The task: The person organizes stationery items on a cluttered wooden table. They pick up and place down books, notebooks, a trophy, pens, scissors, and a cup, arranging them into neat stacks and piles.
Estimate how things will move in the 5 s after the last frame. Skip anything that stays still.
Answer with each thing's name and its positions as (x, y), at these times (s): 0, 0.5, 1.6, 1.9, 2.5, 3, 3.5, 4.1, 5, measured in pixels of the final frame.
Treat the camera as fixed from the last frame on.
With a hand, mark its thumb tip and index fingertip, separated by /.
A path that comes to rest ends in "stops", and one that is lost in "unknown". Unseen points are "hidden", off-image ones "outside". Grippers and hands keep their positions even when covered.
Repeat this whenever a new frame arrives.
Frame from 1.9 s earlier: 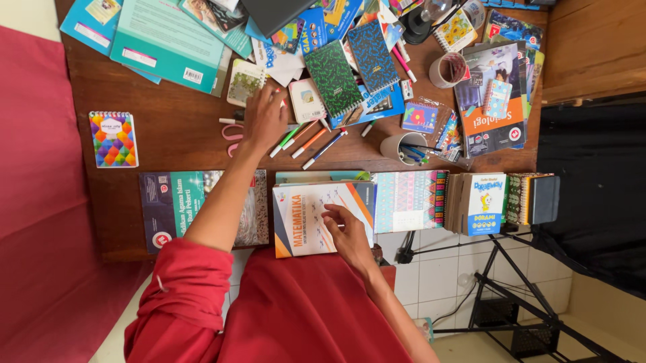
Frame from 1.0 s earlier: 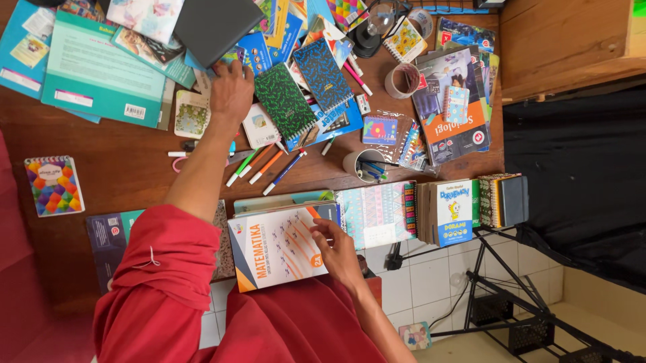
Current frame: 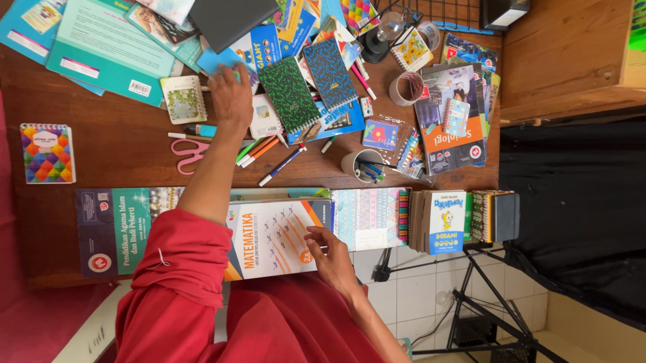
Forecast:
blue spiral notepad: (222, 63) (254, 124) (151, 228) (109, 266) (106, 260) (115, 278) (102, 262) (126, 245) (100, 196)
left hand: (242, 95)/(235, 63) (224, 129)/(221, 114) (86, 240)/(128, 214) (10, 281)/(86, 243) outside/(60, 235) (29, 277)/(82, 246) outside/(46, 236) (63, 248)/(90, 229) (73, 220)/(68, 209)
right hand: (310, 241)/(308, 229) (309, 220)/(309, 206) (144, 288)/(128, 265) (114, 274)/(109, 246) (60, 344)/(63, 303) (57, 304)/(54, 261) (3, 320)/(4, 264) outside/(45, 302) (85, 217)/(90, 200)

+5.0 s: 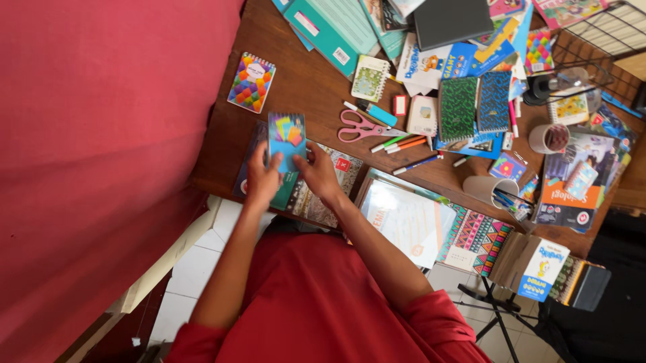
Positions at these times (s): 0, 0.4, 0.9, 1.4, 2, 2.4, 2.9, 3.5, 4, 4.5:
blue spiral notepad: (287, 141) (262, 86) (258, 82) (256, 78) (254, 84) stops
small green-patterned spiral notebook: (370, 79) (370, 79) (370, 79) (370, 79) (370, 79) (372, 82) (422, 128) (473, 233) (488, 258) (473, 263)
left hand: (283, 154)/(278, 143) (253, 89)/(238, 75) (269, 99)/(241, 66) (272, 93)/(237, 63) (352, 94)/(335, 64) (366, 95)/(352, 76) (408, 132)/(408, 129) (468, 272)/(489, 220) (491, 276)/(474, 216) (462, 232)/(509, 244)
right hand: (294, 156)/(296, 143) (300, 174)/(301, 163) (327, 196)/(327, 185) (326, 195)/(325, 184) (341, 206)/(340, 193) (374, 212)/(375, 201) (428, 209)/(427, 197) (485, 243)/(476, 233) (505, 269)/(495, 258) (517, 357)/(549, 307)

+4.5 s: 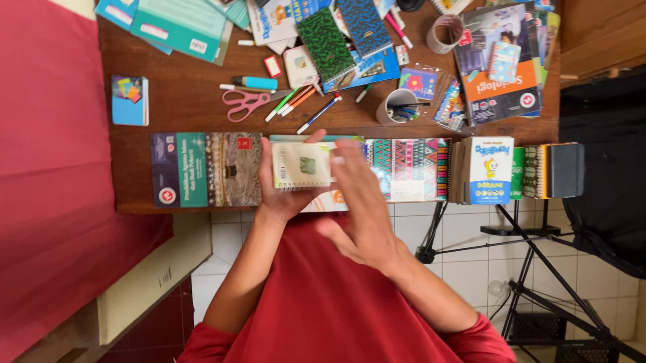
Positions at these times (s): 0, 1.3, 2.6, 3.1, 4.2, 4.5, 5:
small green-patterned spiral notebook: (301, 165) (290, 180) (257, 158) (212, 173) (166, 105) stops
small white and pink spiral notebook: (301, 67) (301, 67) (301, 67) (301, 67) (301, 67) (297, 69) (271, 96)
left hand: (262, 137)/(325, 131) (269, 154)/(272, 142) (228, 179)/(235, 168) (153, 153)/(138, 130) (156, 182)/(155, 176) (190, 172)/(189, 165) (242, 161)/(220, 138)
right hand: (313, 228)/(327, 166) (284, 196)/(280, 159) (239, 166)/(236, 161) (198, 176)/(204, 171) (265, 75)/(281, 72) (299, 76)/(308, 82) (284, 92)/(282, 89)

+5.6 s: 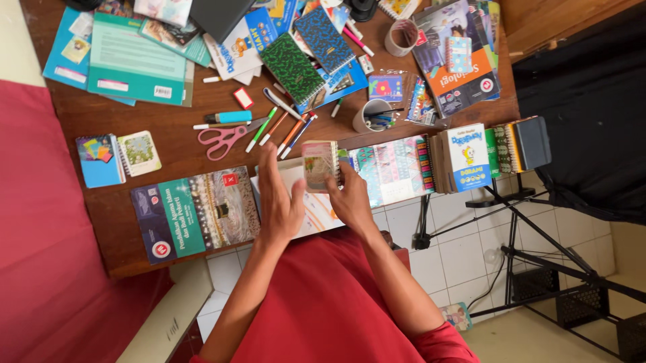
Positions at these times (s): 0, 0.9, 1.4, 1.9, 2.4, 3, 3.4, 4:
small white and pink spiral notebook: (320, 166) (323, 162) (278, 130) (277, 130) (305, 133) (290, 174) (292, 178) (268, 192)
left hand: (305, 181)/(274, 148) (337, 213)/(297, 162) (296, 173)/(291, 172) (281, 136)/(255, 132) (287, 148)/(285, 139) (269, 189)/(275, 175) (257, 182)/(268, 160) (245, 184)/(267, 171)
right hand: (325, 173)/(326, 168) (338, 170)/(330, 163) (324, 176)/(324, 166) (342, 189)/(340, 180) (297, 179)/(298, 126) (328, 152)/(302, 156) (301, 174)/(292, 168) (272, 215)/(281, 160)

